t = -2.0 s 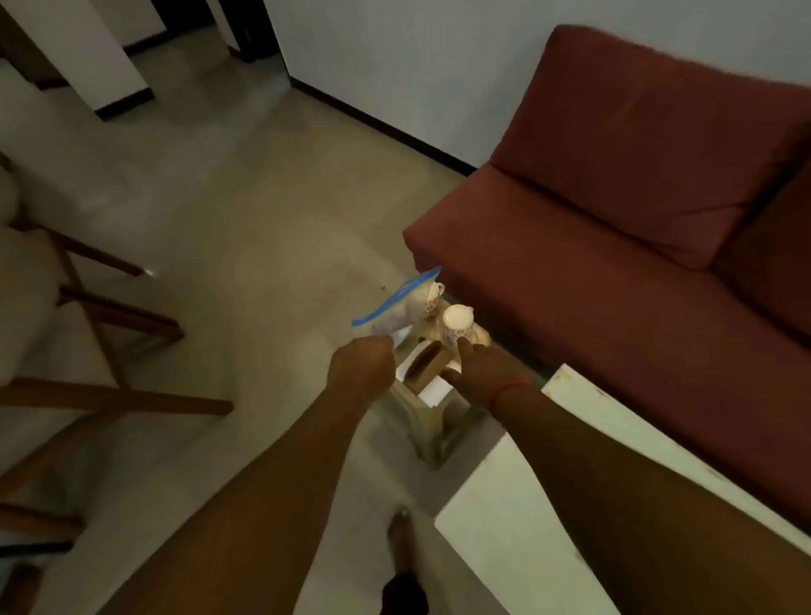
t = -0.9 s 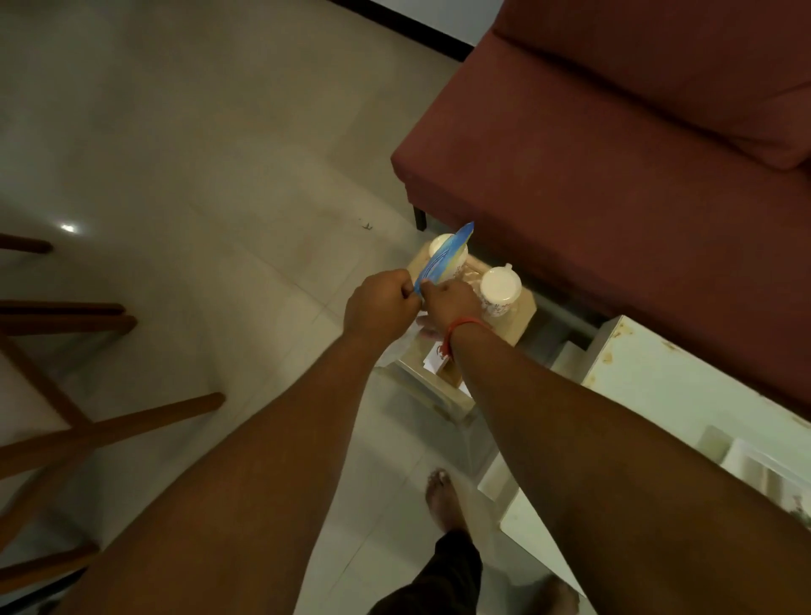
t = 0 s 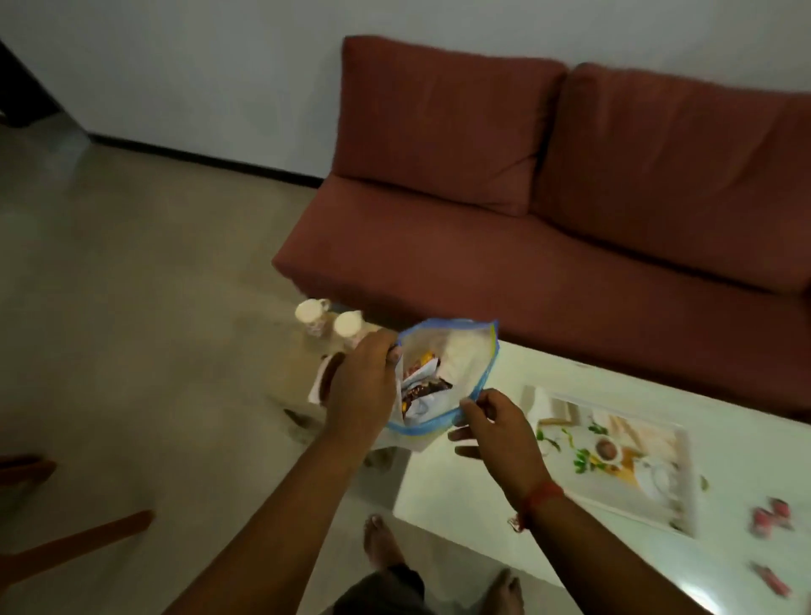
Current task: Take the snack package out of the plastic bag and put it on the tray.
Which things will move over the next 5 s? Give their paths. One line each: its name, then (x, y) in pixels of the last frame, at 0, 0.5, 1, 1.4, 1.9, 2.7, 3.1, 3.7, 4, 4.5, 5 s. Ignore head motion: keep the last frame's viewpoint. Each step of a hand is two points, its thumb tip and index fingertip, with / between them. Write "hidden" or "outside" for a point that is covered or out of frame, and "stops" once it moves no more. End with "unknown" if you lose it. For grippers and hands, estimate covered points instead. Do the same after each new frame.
clear zip bag with blue seal: (437, 378) (743, 529) (704, 560) (631, 497) (651, 490) (687, 512) (648, 517) (689, 522) (720, 533) (809, 610) outside
dark salted peanuts packet: (424, 391) (474, 420) (525, 450) (567, 474) (613, 477) (781, 399) (632, 432) (639, 477) (631, 473) stops
red and yellow snack packet: (418, 365) hidden hidden hidden hidden outside (735, 466) (662, 473) (665, 480) stops
left hand: (393, 346)/(397, 355) (676, 484)/(671, 455) (707, 471)/(722, 456) (619, 407)/(612, 413) (636, 407)/(628, 412) (634, 452)/(633, 469) (592, 466)/(596, 476) (634, 467)/(637, 476) (698, 455)/(708, 467) (734, 549)/(713, 524) (793, 559)/(782, 566)
right hand: (465, 400)/(462, 410) (645, 502)/(627, 454) (648, 462)/(642, 451) (608, 465)/(595, 444) (708, 487)/(700, 482) outside (717, 440)/(722, 442) (708, 513)/(700, 469) (741, 539)/(720, 503) outside outside

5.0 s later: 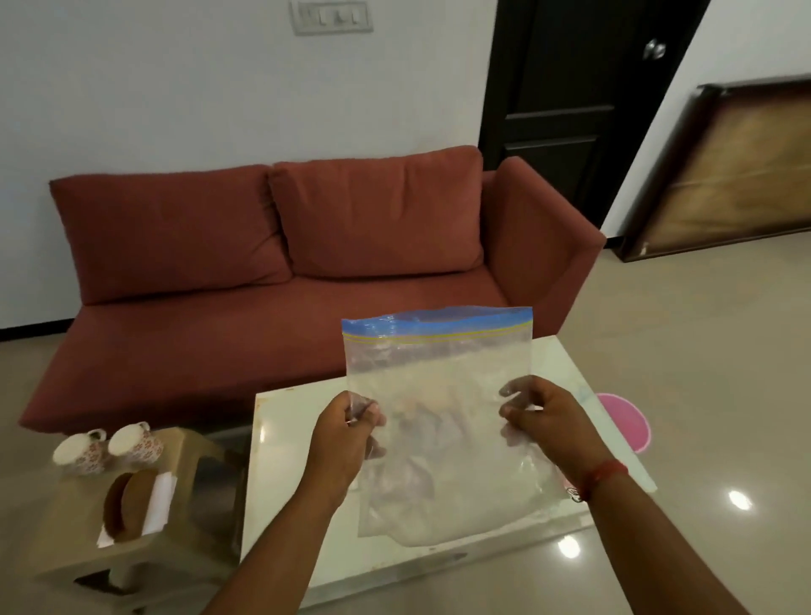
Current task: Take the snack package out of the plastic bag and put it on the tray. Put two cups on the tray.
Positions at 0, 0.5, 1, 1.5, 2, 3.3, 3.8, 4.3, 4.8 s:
clear zip bag with blue seal: (444, 425) (577, 413) (616, 404) (608, 339) (587, 343) (653, 359) (630, 407) (617, 415) (617, 415)
left hand: (373, 404)/(373, 412) (496, 386)/(519, 380) (596, 331)/(600, 299) (624, 292)/(571, 294) (580, 310)/(572, 306) (643, 323)/(622, 310) (568, 398)/(562, 392) (576, 395)/(569, 388) (490, 404)/(475, 401)
right hand: (506, 412)/(502, 397) (688, 383)/(680, 389) (722, 353)/(696, 320) (652, 314)/(643, 306) (633, 317)/(627, 308) (718, 346)/(718, 320) (656, 397)/(652, 393) (640, 417)/(633, 403) (533, 411)/(530, 392)

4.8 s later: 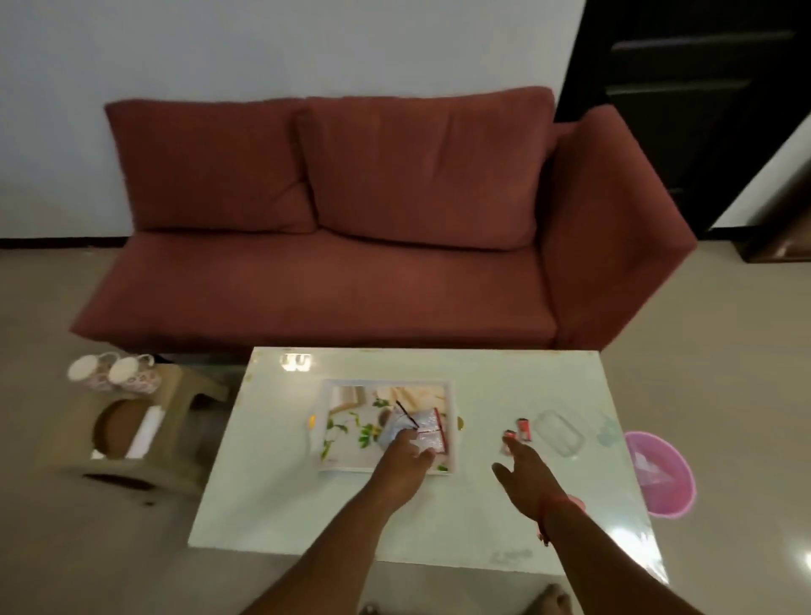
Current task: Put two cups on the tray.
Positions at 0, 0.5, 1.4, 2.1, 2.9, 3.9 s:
dark salted peanuts packet: (398, 426) (398, 426) (407, 417) (436, 397) (443, 398) (443, 398)
left hand: (433, 451)/(423, 437) (355, 443)/(354, 435) (389, 409)/(387, 401) (431, 413)/(437, 394) (404, 441)/(389, 416) (419, 469)/(421, 446)
right hand: (496, 468)/(505, 439) (412, 447)/(423, 435) (418, 398)/(409, 400) (445, 397)/(444, 381) (460, 420)/(464, 407) (448, 429)/(448, 425)

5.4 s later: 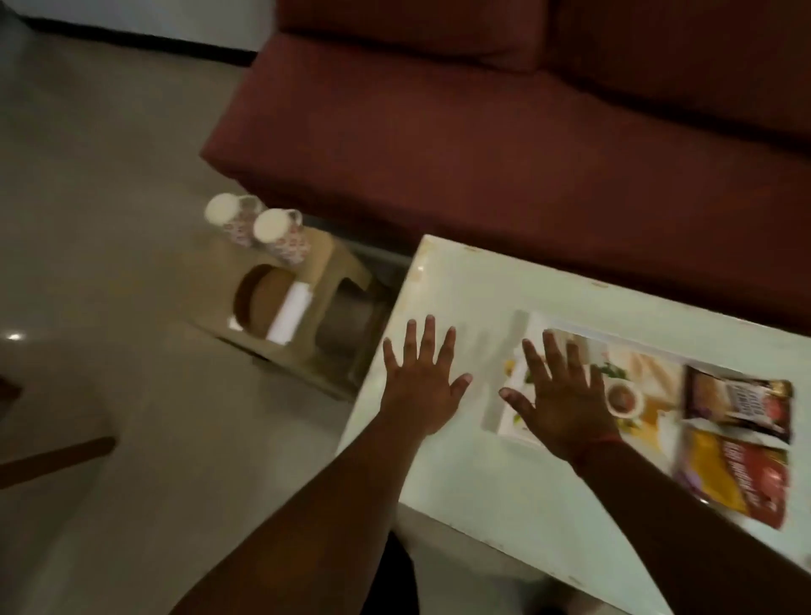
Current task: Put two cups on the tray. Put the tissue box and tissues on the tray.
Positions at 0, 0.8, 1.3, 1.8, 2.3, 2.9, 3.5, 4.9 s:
patterned mug with cream lid: (232, 217) (232, 217) (238, 212) (280, 186) (539, 269) (658, 378) (658, 376) (650, 369)
patterned mug with cream lid: (281, 235) (281, 235) (284, 228) (346, 226) (556, 341) (637, 435) (627, 426) (639, 438)
left hand: (470, 372)/(449, 325) (228, 253)/(217, 210) (240, 228)/(241, 197) (273, 212)/(288, 169) (517, 293)/(557, 267) (653, 395)/(701, 391) (642, 385)/(698, 381) (627, 428)/(599, 408)
right hand: (506, 385)/(528, 340) (256, 246)/(259, 210) (260, 243)/(258, 209) (324, 241)/(327, 198) (541, 350)/(579, 316) (636, 445)/(682, 427) (623, 427)/(675, 421) (700, 447)/(733, 449)

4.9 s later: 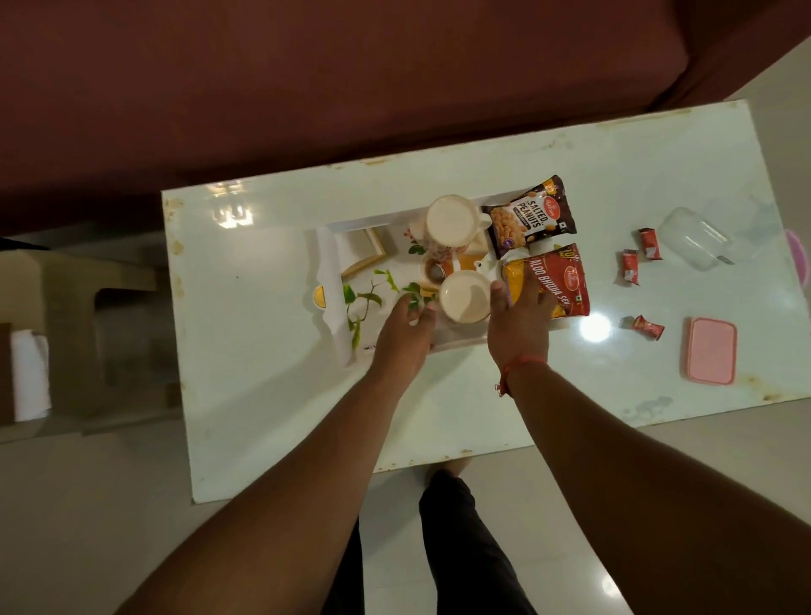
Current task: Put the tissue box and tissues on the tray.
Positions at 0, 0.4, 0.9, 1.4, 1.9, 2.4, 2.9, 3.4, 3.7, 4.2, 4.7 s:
brown wooden tissue holder: (5, 372) (5, 372) (5, 372) outside (48, 319) (307, 288) (369, 297) (370, 291) stops
left hand: (434, 301)/(413, 292) (217, 362)/(203, 333) outside outside outside (246, 280)/(282, 295) (342, 293)/(361, 296) (344, 278)/(354, 276) (327, 276)/(346, 275) (119, 358)/(138, 361) outside
right hand: (499, 283)/(529, 268) (314, 319)/(338, 275) outside/(40, 327) outside outside (300, 294)/(290, 282) (376, 299)/(369, 284) (374, 291)/(371, 272) (372, 290)/(399, 261) (223, 362)/(234, 345) (13, 385)/(36, 379)

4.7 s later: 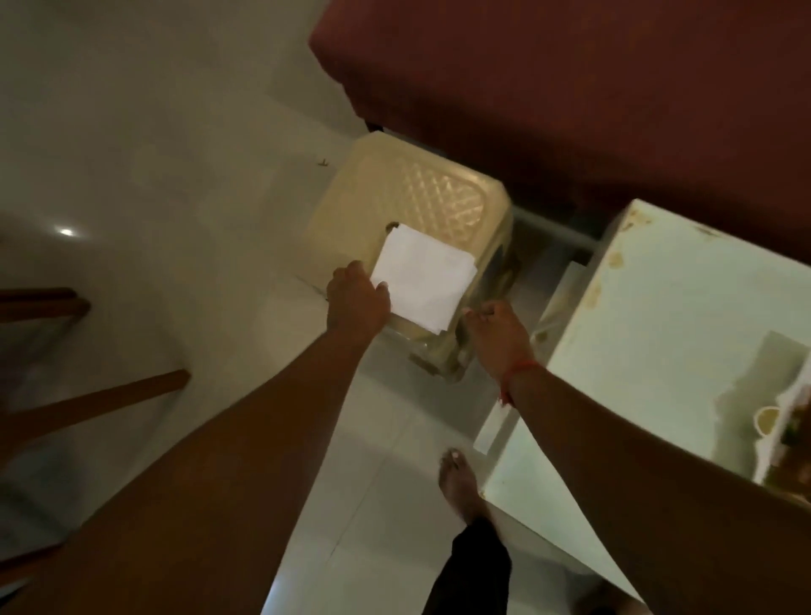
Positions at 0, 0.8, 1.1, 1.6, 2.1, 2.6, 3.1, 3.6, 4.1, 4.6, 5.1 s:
stack of white tissues: (423, 278) (491, 319) (621, 424) outside outside outside outside outside outside outside outside
left hand: (381, 283)/(358, 271) (461, 321)/(454, 311) (590, 430)/(580, 389) outside/(805, 537) outside outside outside outside outside outside outside
right hand: (466, 308)/(473, 310) (517, 343)/(515, 335) (659, 432)/(643, 417) outside outside outside outside outside outside outside outside

